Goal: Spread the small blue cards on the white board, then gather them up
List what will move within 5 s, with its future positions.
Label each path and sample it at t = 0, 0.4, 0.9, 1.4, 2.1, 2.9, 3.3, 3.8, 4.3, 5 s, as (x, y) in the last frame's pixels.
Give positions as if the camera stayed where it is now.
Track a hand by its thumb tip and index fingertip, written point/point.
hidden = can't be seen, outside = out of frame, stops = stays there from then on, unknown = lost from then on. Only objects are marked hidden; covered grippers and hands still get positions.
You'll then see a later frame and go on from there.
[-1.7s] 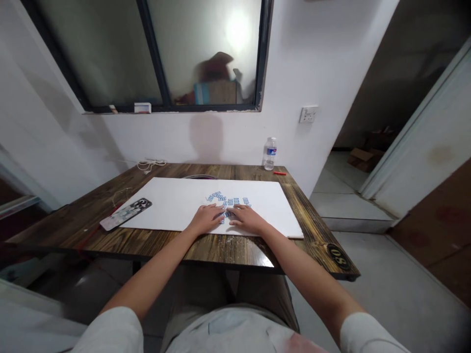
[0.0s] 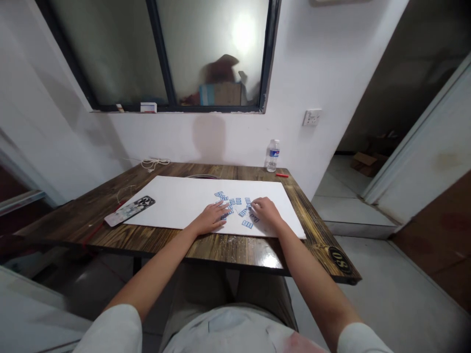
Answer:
left hand: (226, 222)/(232, 212) (234, 226)/(241, 215) (243, 227)/(246, 221) (244, 237)/(252, 224) (238, 219)/(239, 208) (218, 220)/(218, 210) (218, 223)/(213, 212) (229, 235)/(232, 216) (232, 222)/(231, 215) (235, 222)/(238, 214)
right hand: (254, 205)/(251, 206) (248, 209)/(252, 201) (253, 205)/(253, 202) (254, 217)/(253, 203) (256, 220)/(254, 201) (257, 213)/(254, 207) (254, 211)/(253, 202) (243, 218)/(237, 211) (245, 214)/(241, 208) unknown

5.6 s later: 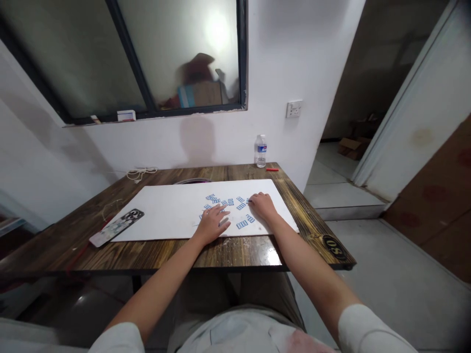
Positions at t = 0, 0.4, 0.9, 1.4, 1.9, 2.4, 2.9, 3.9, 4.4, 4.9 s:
small blue patterned card: (242, 225) (242, 225) (242, 225) (242, 225) (240, 227) (238, 222) (229, 212) hidden hidden hidden
small blue patterned card: (250, 219) (250, 219) hidden hidden hidden hidden hidden (251, 219) (252, 218) (242, 208)
left hand: (228, 222)/(230, 214) (224, 216)/(227, 214) (221, 210)/(223, 213) (218, 210)/(217, 213) (217, 210)/(217, 212) (219, 211)/(217, 215) (225, 215)/(223, 218) (220, 211)/(219, 213) stops
right hand: (250, 202)/(250, 203) (250, 199)/(249, 201) (232, 211)/(230, 213) (232, 211)/(230, 211) (243, 232)/(241, 223) (237, 225)/(241, 222) (230, 210)/(233, 212) (249, 216)/(247, 209) (252, 222)/(249, 215) (243, 205)/(244, 205)

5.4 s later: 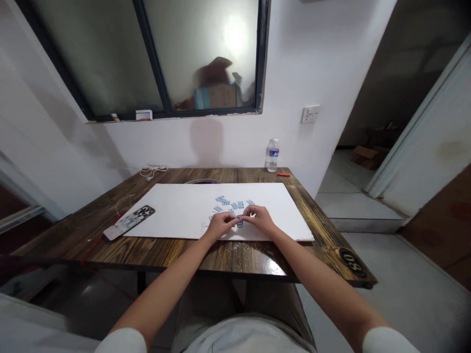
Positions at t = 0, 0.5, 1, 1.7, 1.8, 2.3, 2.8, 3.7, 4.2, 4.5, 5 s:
small stack of blue cards: (239, 222) (234, 216) (234, 215) (233, 215) (233, 216) (233, 215) (233, 216) (231, 213) (228, 212) (228, 212) (221, 207)
small blue patterned card: (250, 202) (250, 202) (252, 201) (252, 204) (251, 203) (235, 211) (234, 212) hidden hidden hidden hidden
small blue patterned card: (250, 210) (250, 210) (250, 210) (250, 210) (250, 210) hidden hidden (245, 208) (232, 211) (231, 211) hidden
left hand: (239, 220)/(237, 222) (234, 215)/(232, 217) (233, 214)/(231, 216) (232, 214)/(231, 216) (232, 214)/(230, 215) (232, 213)/(230, 216) (233, 214)/(231, 216) (230, 212)/(228, 215) (228, 210)/(226, 214) (228, 209)/(226, 212) (219, 205)/(218, 207)
right hand: (239, 216)/(244, 218) (254, 201)/(253, 200) (251, 204)/(249, 201) (252, 201)/(252, 203) (250, 199)/(250, 201) (233, 212)/(236, 212) (234, 209)/(236, 208) (244, 207)/(242, 209) (233, 211)/(232, 212) (231, 214)/(229, 215) (235, 210)/(232, 197)

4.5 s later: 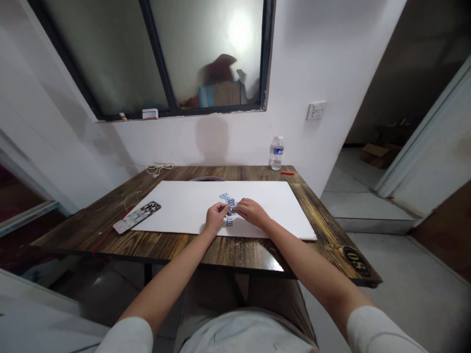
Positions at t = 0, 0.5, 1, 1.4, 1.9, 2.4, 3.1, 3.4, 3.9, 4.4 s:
small blue patterned card: hidden (233, 211) (234, 214) hidden hidden hidden (241, 206) (240, 203) (233, 210) (229, 210)
left hand: (231, 206)/(229, 209) (222, 202)/(222, 204) (224, 202)/(223, 204) (224, 203)/(223, 205) (225, 202)/(224, 205) (225, 203)/(224, 205) (230, 207)/(227, 211) (230, 208)/(228, 213) (231, 209)/(228, 215) (229, 205)/(227, 211)
right hand: (234, 211)/(232, 212) (238, 207)/(235, 194) (235, 218)/(230, 215) (233, 218)/(226, 214) (233, 217)/(229, 216) (235, 216)/(234, 218) (243, 204)/(240, 204) (242, 200)/(237, 199) (238, 208)/(230, 207) (231, 212)/(228, 214)

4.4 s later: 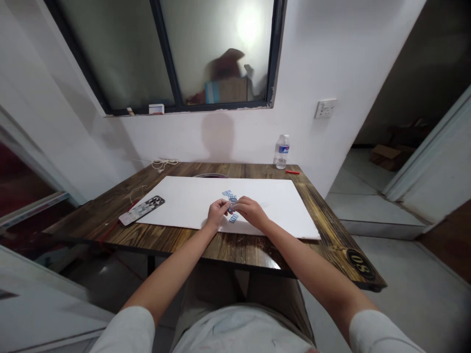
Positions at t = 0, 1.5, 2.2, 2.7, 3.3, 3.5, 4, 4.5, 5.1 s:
small stack of blue cards: (230, 208) (231, 205) (231, 205) (224, 201) (226, 207) (218, 216) (218, 219) stops
small blue patterned card: (233, 219) (233, 219) (233, 219) (232, 220) (232, 225) (231, 227) (235, 229) (234, 220) (226, 222)
left hand: (232, 202)/(230, 207) (231, 201)/(229, 205) (231, 201)/(228, 207) (225, 198)/(222, 202) (226, 205)/(223, 209) (218, 212)/(216, 217) (218, 216)/(215, 221) stops
right hand: (234, 208)/(230, 210) (243, 208)/(241, 208) (236, 205)/(233, 206) (231, 221)/(230, 210) (234, 233)/(234, 229) (233, 232)/(238, 233) (234, 237)/(231, 229) (232, 221)/(231, 221) (227, 226)/(225, 225)

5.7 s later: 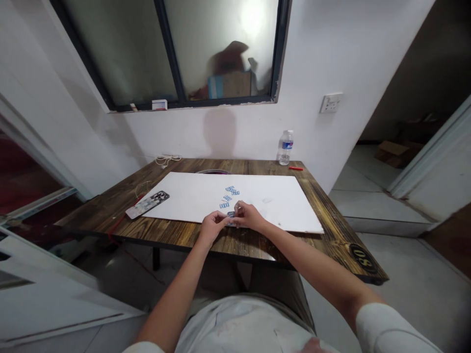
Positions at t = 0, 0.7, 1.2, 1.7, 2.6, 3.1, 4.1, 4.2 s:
small stack of blue cards: (230, 219) (227, 216) (227, 216) (227, 216) (220, 210) stops
small blue patterned card: (242, 203) (242, 204) (241, 207) (230, 210) hidden hidden hidden hidden
small blue patterned card: (224, 206) (224, 206) (224, 206) (224, 206) (225, 207) (225, 207) (227, 221) (229, 223)
left hand: (231, 218)/(227, 219) (228, 215)/(223, 216) (227, 214)/(222, 217) (227, 214)/(222, 218) (221, 210)/(217, 214) stops
right hand: (229, 221)/(237, 214) (243, 209)/(239, 206) (242, 206)/(237, 205) (235, 209)/(233, 211) (231, 213)/(224, 211) (221, 229)/(220, 208) (227, 226)/(228, 225) (229, 225)/(230, 226)

